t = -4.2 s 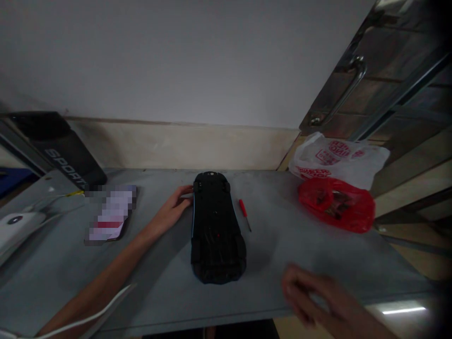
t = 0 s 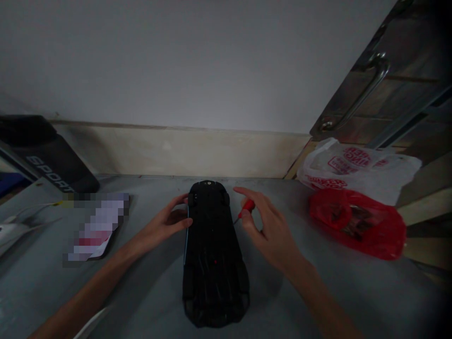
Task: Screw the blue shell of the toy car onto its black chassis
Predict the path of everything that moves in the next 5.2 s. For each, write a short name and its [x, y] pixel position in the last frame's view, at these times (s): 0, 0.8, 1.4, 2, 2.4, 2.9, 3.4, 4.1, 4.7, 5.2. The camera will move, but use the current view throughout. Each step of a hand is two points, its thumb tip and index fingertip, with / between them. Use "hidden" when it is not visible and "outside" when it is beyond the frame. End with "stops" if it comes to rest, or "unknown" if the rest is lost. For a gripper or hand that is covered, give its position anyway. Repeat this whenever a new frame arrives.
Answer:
right hand: [241, 211]/[234, 193] [247, 209]/[238, 199] [240, 212]/[236, 199] [240, 212]/[235, 197] [240, 212]/[238, 197] [240, 215]/[235, 197] [239, 212]/[238, 199] [241, 212]/[237, 200] [241, 215]/[236, 197] [246, 220]/[236, 207]

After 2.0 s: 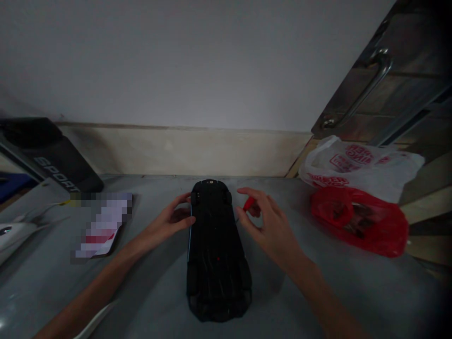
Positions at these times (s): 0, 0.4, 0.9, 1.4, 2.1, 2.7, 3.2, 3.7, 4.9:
right hand: [241, 211]/[236, 195] [241, 210]/[239, 196] [241, 213]/[236, 196] [240, 210]/[239, 198] [242, 210]/[238, 199] [242, 213]/[237, 195] [247, 219]/[237, 206] [245, 214]/[237, 202] [253, 222]/[250, 218]

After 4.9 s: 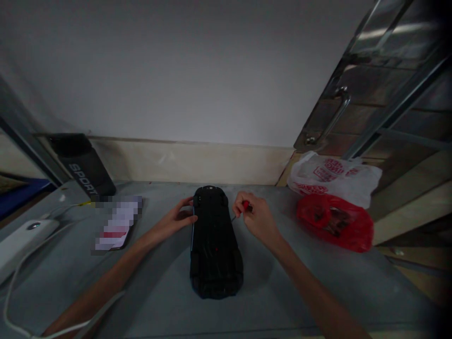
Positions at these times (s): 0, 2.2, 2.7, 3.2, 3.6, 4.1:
red-handled screwdriver: [244, 207] [228, 208] [229, 215] [222, 210] [203, 204] [198, 208]
right hand: [246, 218]/[243, 214] [223, 214]/[220, 205] [224, 219]/[223, 213] [216, 213]/[216, 213] [198, 208]/[197, 208] [190, 210]/[194, 209]

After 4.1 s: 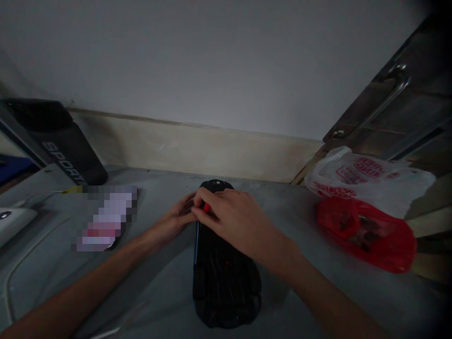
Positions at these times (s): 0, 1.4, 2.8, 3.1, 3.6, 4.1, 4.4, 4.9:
left hand: [204, 212]/[206, 193] [202, 215]/[206, 201] [202, 214]/[204, 205] [200, 213]/[203, 203] [200, 216]/[203, 203] [201, 213]/[203, 202] [202, 213]/[205, 202] [204, 213]/[205, 207]
right hand: [194, 210]/[199, 208] [197, 207]/[192, 203] [198, 211]/[189, 207] [197, 210]/[192, 204] [195, 211]/[187, 202] [194, 209]/[190, 206] [193, 211]/[191, 205] [194, 213]/[193, 211]

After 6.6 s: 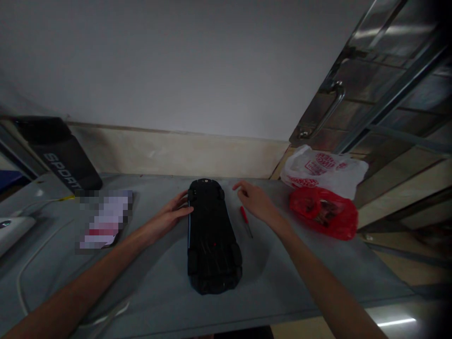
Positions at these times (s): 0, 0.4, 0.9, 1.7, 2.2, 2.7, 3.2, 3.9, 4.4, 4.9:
black toy car chassis: [213, 236] [212, 237] [211, 233] [204, 227] [207, 218] [254, 221] [265, 222] [259, 223] stops
right hand: [239, 193]/[231, 191] [209, 175]/[207, 181] [210, 169]/[206, 176] [202, 219]/[218, 201] [196, 223]/[215, 204] [254, 196]/[241, 203] [277, 204]/[246, 203] [271, 205]/[235, 215] [271, 205]/[236, 211] [269, 205]/[239, 210]

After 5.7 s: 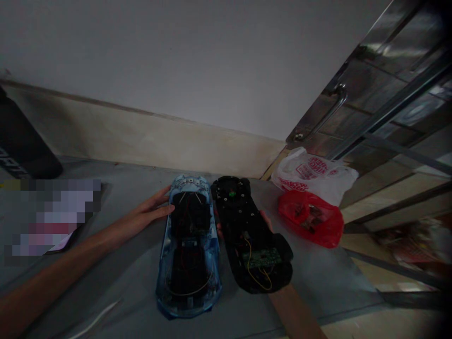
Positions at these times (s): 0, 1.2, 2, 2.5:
right hand: [262, 211]/[226, 216] [262, 210]/[229, 212] [265, 213]/[235, 212] [260, 208]/[224, 210]

